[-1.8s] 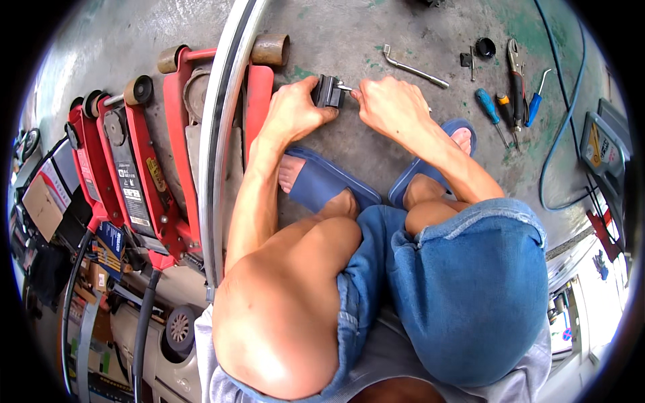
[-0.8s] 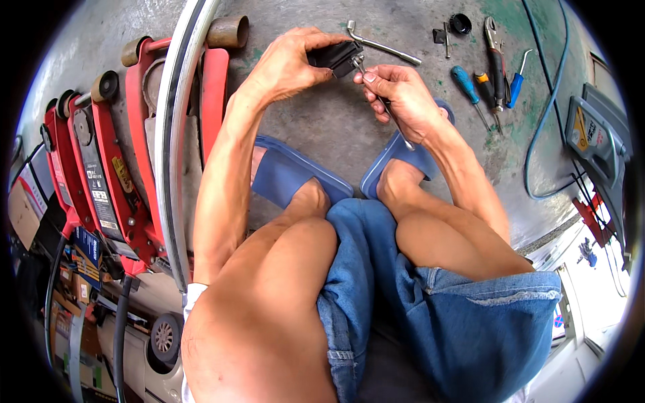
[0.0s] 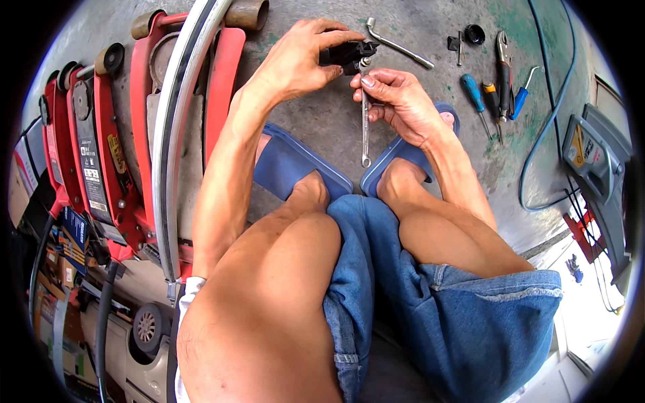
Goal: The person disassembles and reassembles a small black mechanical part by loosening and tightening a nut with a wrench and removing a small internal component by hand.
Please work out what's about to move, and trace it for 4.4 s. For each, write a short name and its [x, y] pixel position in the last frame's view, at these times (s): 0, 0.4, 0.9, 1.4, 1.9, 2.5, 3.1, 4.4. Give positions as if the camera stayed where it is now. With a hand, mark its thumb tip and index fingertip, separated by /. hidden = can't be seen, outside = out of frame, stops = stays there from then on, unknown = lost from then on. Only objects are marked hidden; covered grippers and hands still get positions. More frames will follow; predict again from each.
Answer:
black plastic bracket with bolt: [348, 54] [337, 53] [336, 49] [334, 46] [331, 47] [334, 45] [338, 36] [357, 31]
silver combination wrench: [365, 114] [348, 119] [336, 101] [323, 102] [323, 102] [326, 101] [328, 91] [322, 84]
L-shaped socket wrench: [398, 46] [398, 46] [398, 46] [393, 42] [374, 65] [363, 78] [358, 76] [394, 66]
left hand: [336, 70]/[361, 36] [312, 79]/[302, 65] [343, 107]/[344, 106] [328, 102]/[338, 106] [329, 101]/[340, 99] [331, 98]/[344, 91] [332, 92]/[338, 80] [337, 71]/[344, 64]
right hand: [365, 80]/[355, 85] [353, 89]/[342, 93] [349, 88]/[337, 91] [396, 52]/[394, 34] [373, 72]/[375, 57] [362, 87]/[362, 76] [357, 81]/[355, 72] [389, 72]/[391, 76]

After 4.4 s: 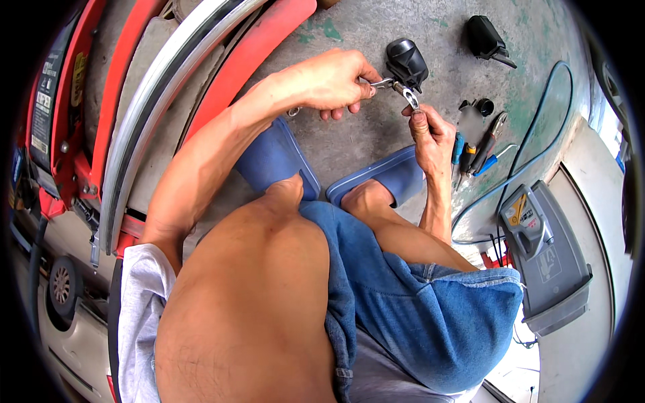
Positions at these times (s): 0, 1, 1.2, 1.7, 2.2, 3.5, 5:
black plastic bracket with bolt: [406, 62] [408, 64] [406, 62] [410, 63] [422, 68] [431, 71] [453, 77]
silver combination wrench: [348, 93] [357, 105] [356, 111] [348, 94] [358, 100] [391, 111] [409, 110]
L-shaped socket wrench: [416, 108] [411, 110] [410, 110] [413, 107] [404, 107] [439, 115] [456, 123]
left hand: [374, 92]/[375, 83] [383, 99]/[381, 90] [384, 103]/[380, 92] [382, 92]/[382, 88] [388, 94]/[391, 88] [414, 101]/[416, 98] [430, 108]/[434, 106]
right hand: [411, 112]/[407, 113] [404, 113]/[399, 117] [404, 111]/[398, 116] [409, 108]/[399, 115] [397, 110]/[392, 118] [439, 117]/[425, 128] [457, 125]/[443, 137]

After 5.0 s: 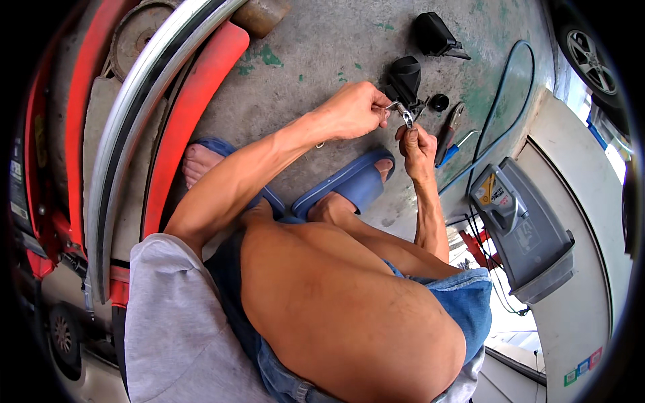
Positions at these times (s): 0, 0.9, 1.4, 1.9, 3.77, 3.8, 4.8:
black plastic bracket with bolt: [404, 80] [397, 80] [383, 78] [375, 71] [387, 81] stops
silver combination wrench: [361, 120] [365, 132] [357, 136] [355, 139] [378, 134] stops
L-shaped socket wrench: [410, 126] [402, 128] [392, 130] [389, 120] [390, 127] stops
left hand: [382, 115]/[386, 111] [382, 118]/[382, 121] [374, 117]/[368, 130] [375, 116]/[368, 125] [383, 126]/[372, 130] stops
right hand: [412, 128]/[399, 140] [401, 130]/[394, 139] [389, 130]/[387, 139] [387, 121]/[378, 127] [385, 129]/[361, 137] [385, 129]/[361, 137] [376, 132]/[356, 136]

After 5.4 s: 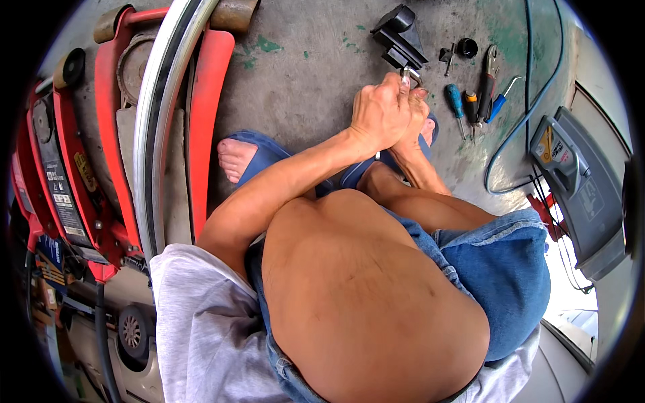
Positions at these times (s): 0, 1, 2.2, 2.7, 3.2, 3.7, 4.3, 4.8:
black plastic bracket with bolt: [399, 38] [399, 38] [393, 12] [389, 11] [407, 17] [352, 41] [317, 45] [338, 67]
silver combination wrench: [400, 95] [399, 95] [357, 115] [326, 80] [311, 97] stops
L-shaped socket wrench: [418, 86] [417, 84] [415, 63] [417, 62] [432, 56] [409, 67] [401, 89] [431, 93]
left hand: [406, 82]/[396, 92] [406, 82]/[395, 92] [369, 83]/[364, 83] [325, 86]/[315, 68] [398, 44]/outside [360, 18]/outside [293, 7]/[300, 9] [321, 10]/[332, 27]
right hand: [414, 88]/[391, 103] [416, 87]/[387, 101] [425, 63]/[392, 80] [421, 59]/[395, 74] [438, 55]/[411, 69] [417, 62]/[392, 87] [416, 72]/[380, 110] [442, 100]/[403, 104]

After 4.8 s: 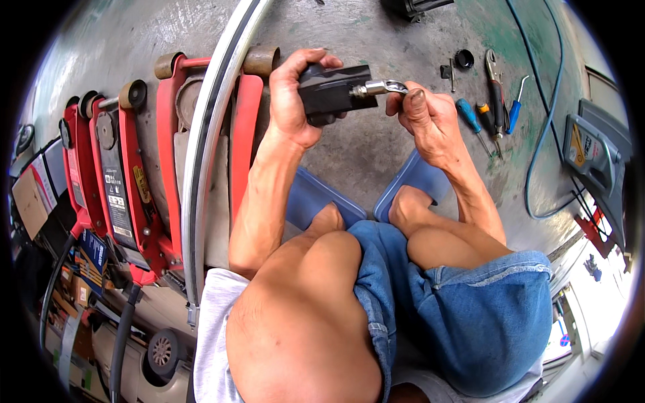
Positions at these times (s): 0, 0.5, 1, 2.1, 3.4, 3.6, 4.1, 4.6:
black plastic bracket with bolt: [335, 93] [352, 122] [328, 116] [326, 109] [337, 84] [339, 86] [342, 86] [379, 144]
L-shaped socket wrench: [408, 94] [409, 111] [379, 94] [380, 95] [385, 104] [382, 106] [399, 138] [435, 158]
left hand: [311, 51]/[323, 62] [334, 79]/[346, 88] [303, 83]/[320, 92] [294, 88]/[307, 92] [306, 47]/[303, 46] [312, 43]/[305, 40] [358, 73]/[351, 60] [385, 135]/[382, 120]
right hand: [409, 92]/[394, 114] [403, 116]/[395, 107] [376, 102]/[370, 106] [379, 97]/[377, 123] [390, 89]/[382, 138] [386, 88]/[381, 141] [382, 96]/[407, 150] [385, 147]/[424, 168]

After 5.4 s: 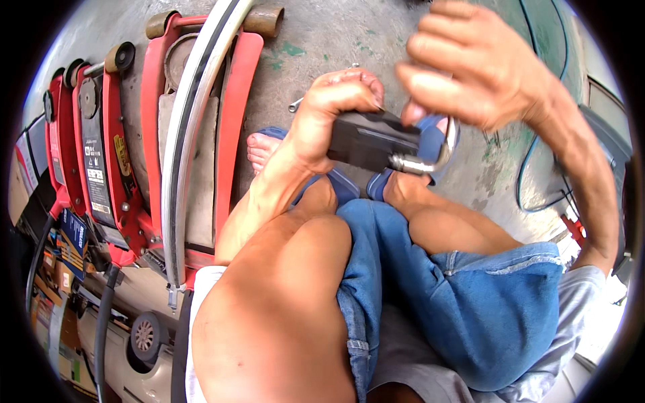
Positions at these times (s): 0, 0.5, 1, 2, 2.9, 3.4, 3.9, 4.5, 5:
black plastic bracket with bolt: [371, 141] [345, 115] [351, 116] [359, 112] [357, 114] [354, 110] [345, 113] [334, 87] [324, 76]
L-shaped socket wrench: [450, 136] [423, 70] [430, 110] [430, 81] [422, 100] [423, 96] [405, 84] [400, 63] [400, 66]
left hand: [372, 97]/[376, 98] [333, 72]/[347, 79] [336, 74]/[358, 82] [341, 72]/[362, 79] [341, 73]/[363, 81] [336, 69]/[352, 76] [317, 77]/[333, 81] [295, 54]/[313, 58] [294, 51]/[305, 53]
right hand: [414, 108]/[418, 69] [416, 103]/[429, 68] [420, 132]/[427, 97] [428, 86]/[418, 74] [414, 107]/[388, 77] [419, 104]/[405, 72] [396, 83]/[393, 87] [397, 70]/[389, 91] [403, 64]/[390, 98]

